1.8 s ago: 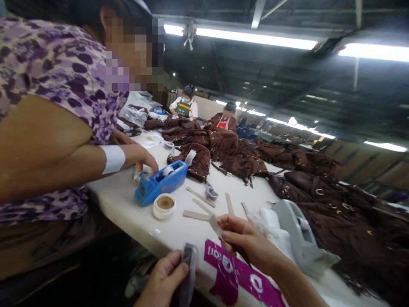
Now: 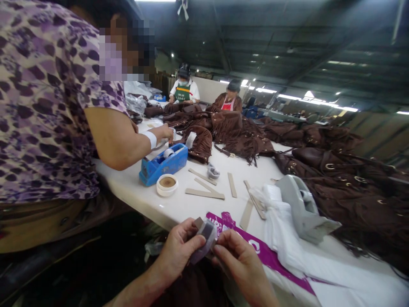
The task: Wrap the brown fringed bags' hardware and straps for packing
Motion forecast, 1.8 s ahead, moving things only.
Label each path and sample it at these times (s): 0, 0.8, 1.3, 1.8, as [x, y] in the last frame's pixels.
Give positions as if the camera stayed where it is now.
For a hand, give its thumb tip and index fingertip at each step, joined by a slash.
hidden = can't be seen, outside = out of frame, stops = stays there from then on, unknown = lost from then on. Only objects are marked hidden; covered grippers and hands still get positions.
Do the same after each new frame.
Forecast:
cardboard strip: [199, 224] [217, 256] [202, 230] hidden
left hand: [208, 240]/[207, 232] [206, 241]/[209, 234] [210, 245]/[215, 242] [205, 250]/[206, 254]
right hand: [212, 245]/[219, 249] [230, 290]/[219, 249] [217, 243]/[209, 248] [209, 243]/[210, 247]

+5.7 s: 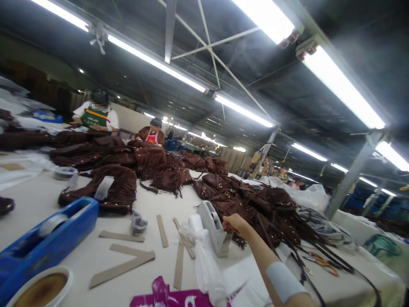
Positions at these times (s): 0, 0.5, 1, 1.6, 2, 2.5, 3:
right hand: [220, 218]/[221, 219] [225, 219]/[225, 222] [230, 250]/[236, 262] outside outside outside outside

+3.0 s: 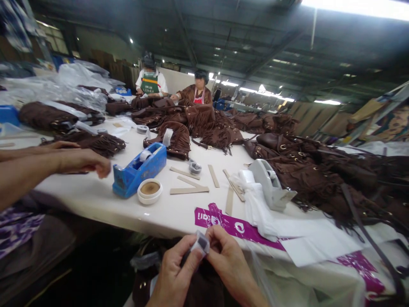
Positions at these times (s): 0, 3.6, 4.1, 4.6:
brown fringed bag: [199, 288] [163, 291] [250, 195] [213, 185]
plastic-wrapped coiled strap: [200, 245] hidden hidden [229, 210]
right hand: [199, 245]/[209, 250] [189, 262]/[179, 261] [257, 111]/[238, 123] [221, 181]/[216, 179]

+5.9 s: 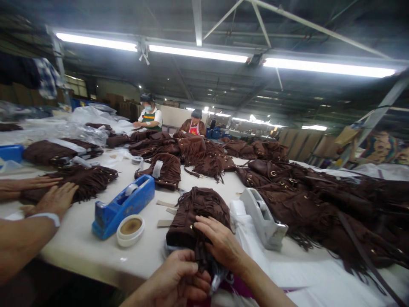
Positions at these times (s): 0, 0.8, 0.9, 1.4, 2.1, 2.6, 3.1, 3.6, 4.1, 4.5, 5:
left hand: [203, 271]/[202, 264] [211, 262]/[210, 262] [211, 261]/[209, 265] [210, 251]/[213, 287] [206, 255]/[202, 266] [199, 244]/[200, 267] [201, 252]/[204, 271] [205, 259]/[207, 273] [210, 262]/[213, 279] [175, 229]/[179, 239] [181, 233]/[189, 228]
right hand: [213, 243]/[194, 227] [205, 236]/[198, 214] [203, 237]/[199, 214] [207, 234]/[198, 216] [202, 234]/[192, 217] [208, 231]/[196, 215] [213, 245]/[216, 263] [200, 246]/[208, 259] [197, 250]/[206, 257] [202, 252]/[205, 252] [203, 249]/[208, 251]

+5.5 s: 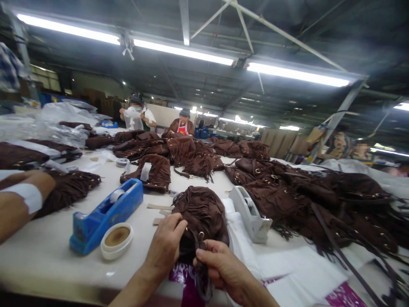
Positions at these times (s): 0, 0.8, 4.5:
left hand: [176, 232]/[186, 231] [196, 257]/[193, 274] [201, 267]/[196, 262]
right hand: [194, 251]/[198, 253] [187, 240]/[191, 255] outside

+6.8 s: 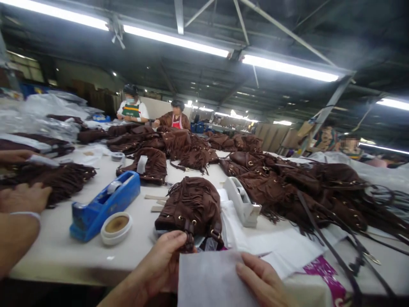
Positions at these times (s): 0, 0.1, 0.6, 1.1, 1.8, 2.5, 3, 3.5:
white tissue sheet: [214, 280] [205, 274] [187, 260] [197, 248] [187, 250] [188, 242] [187, 239] [187, 234]
left hand: [192, 235]/[189, 240] [192, 236]/[186, 237] [191, 237]/[182, 230] [192, 240]/[180, 236] [171, 242]/[168, 255] [187, 237]/[186, 235] [184, 229]/[183, 226] [195, 235]/[191, 229]
right hand: [232, 265]/[226, 270] [222, 260]/[221, 269] [203, 249]/[201, 252] [199, 233]/[200, 236] [196, 236]/[196, 233] [197, 237]/[196, 232] [203, 229]/[203, 238] [195, 228]/[200, 234]

